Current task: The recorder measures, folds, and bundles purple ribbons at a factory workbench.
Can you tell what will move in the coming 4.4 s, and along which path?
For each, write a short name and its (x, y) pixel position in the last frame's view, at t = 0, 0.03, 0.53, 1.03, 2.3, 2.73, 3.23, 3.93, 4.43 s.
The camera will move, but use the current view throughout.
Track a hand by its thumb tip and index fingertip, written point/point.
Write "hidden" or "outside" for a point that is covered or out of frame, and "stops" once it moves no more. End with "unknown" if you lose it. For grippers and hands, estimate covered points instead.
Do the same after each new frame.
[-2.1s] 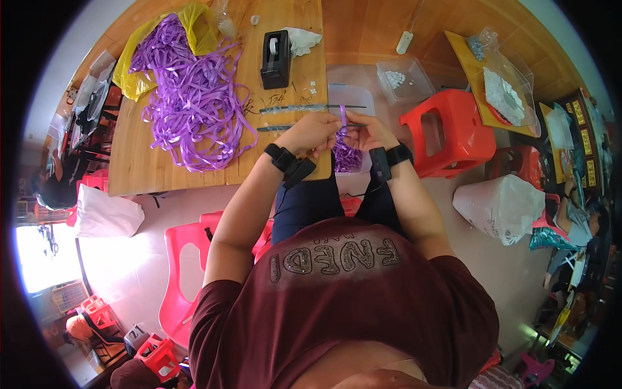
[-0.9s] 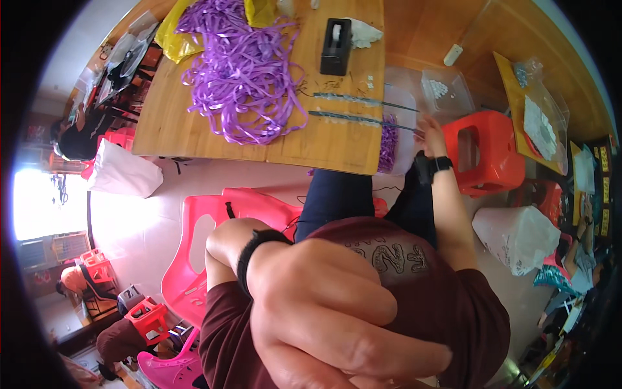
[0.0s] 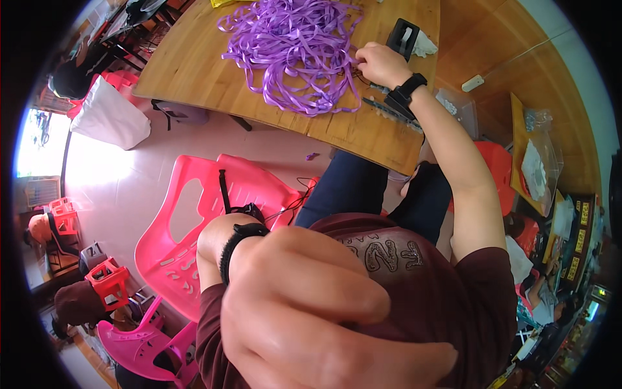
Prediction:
purple ribbon: (352, 61) (352, 58) (413, 79) (435, 141) (444, 165) (439, 181) (462, 192) (455, 157) (454, 160)
left hand: (396, 372)/(424, 381) (387, 372)/(415, 381) (373, 134)/(383, 119) (290, 258)/(301, 254) (435, 165)/(437, 146) (405, 152)/(404, 144) (462, 169)/(462, 169) (437, 147)/(444, 145) (436, 188)/(446, 171)
right hand: (366, 62)/(362, 56) (366, 61)/(362, 56) (422, 98)/(417, 98) (438, 150)/(437, 146) (445, 176)/(437, 171) (468, 189)/(461, 191) (454, 196)/(450, 182) (470, 170)/(466, 163) (465, 143)/(464, 141)

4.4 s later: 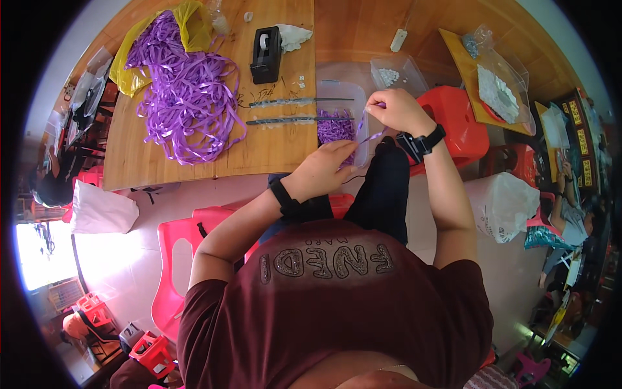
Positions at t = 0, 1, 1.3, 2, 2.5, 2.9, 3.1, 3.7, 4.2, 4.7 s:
purple ribbon: (363, 129) (338, 96) (333, 107) (337, 161) (337, 149) (334, 149) (334, 151) (334, 155) (331, 152) (334, 146)
left hand: (352, 167)/(357, 145) (325, 116)/(334, 100) (323, 116)/(333, 99) (334, 147)/(339, 137) (329, 180)/(330, 176) (329, 191)/(327, 185) (332, 189)/(328, 183) (335, 189)/(332, 187) (336, 191)/(329, 191) (337, 193)/(329, 193)
right hand: (369, 106)/(371, 104) (342, 100)/(331, 92) (334, 108)/(326, 104) (333, 182)/(326, 188) (340, 182)/(330, 188) (328, 198)/(329, 201) (326, 205)/(330, 208) (333, 207)/(334, 211) (326, 133)/(323, 134) (332, 112)/(330, 109)

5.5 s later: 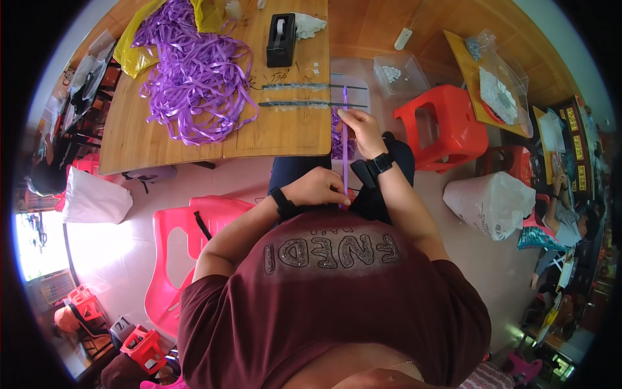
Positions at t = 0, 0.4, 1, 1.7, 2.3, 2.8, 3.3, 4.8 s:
purple ribbon: (345, 146) (351, 148) (346, 77) (343, 100) (343, 102) (346, 120) (350, 87) (346, 98)
left hand: (347, 202)/(340, 200) (347, 221)/(349, 215) (325, 93)/(327, 77) (338, 89)/(339, 87) (337, 89)/(340, 86) (337, 88)/(341, 86) (336, 86)/(338, 84) (337, 84)/(338, 82)
right hand: (342, 112)/(338, 120) (354, 132)/(351, 125) (351, 63)/(344, 57) (341, 102)/(341, 111) (337, 138)/(342, 146) (346, 171)/(337, 161) (354, 81)/(352, 63) (341, 112)/(340, 116)

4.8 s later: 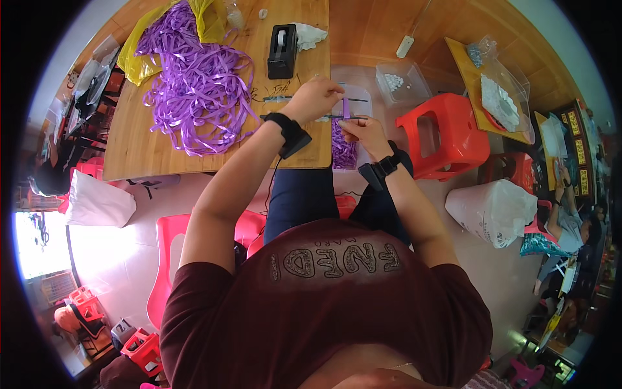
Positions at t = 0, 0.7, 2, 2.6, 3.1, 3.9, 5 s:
left hand: (337, 96)/(338, 93) (347, 116)/(346, 124) (349, 119)/(349, 127) (347, 120)/(342, 129) stops
right hand: (342, 123)/(341, 127) (344, 85)/(341, 95) (294, 75)/(300, 80) (348, 106)/(354, 104) (350, 109)/(373, 106) (361, 103)/(353, 104) (349, 105)/(338, 107)

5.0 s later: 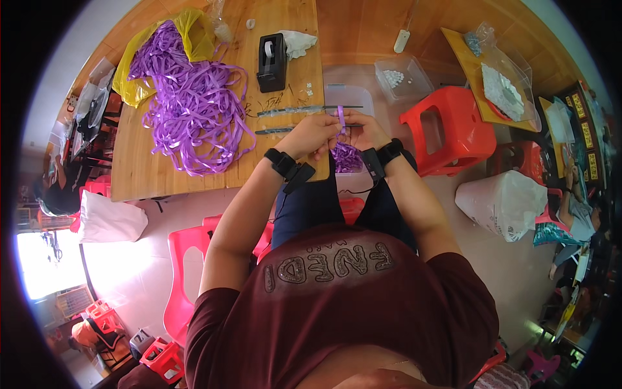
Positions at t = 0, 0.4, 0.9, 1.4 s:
right hand: (347, 112)/(336, 114) (350, 105)/(349, 121) (349, 111)/(351, 117) (353, 113)/(340, 119)

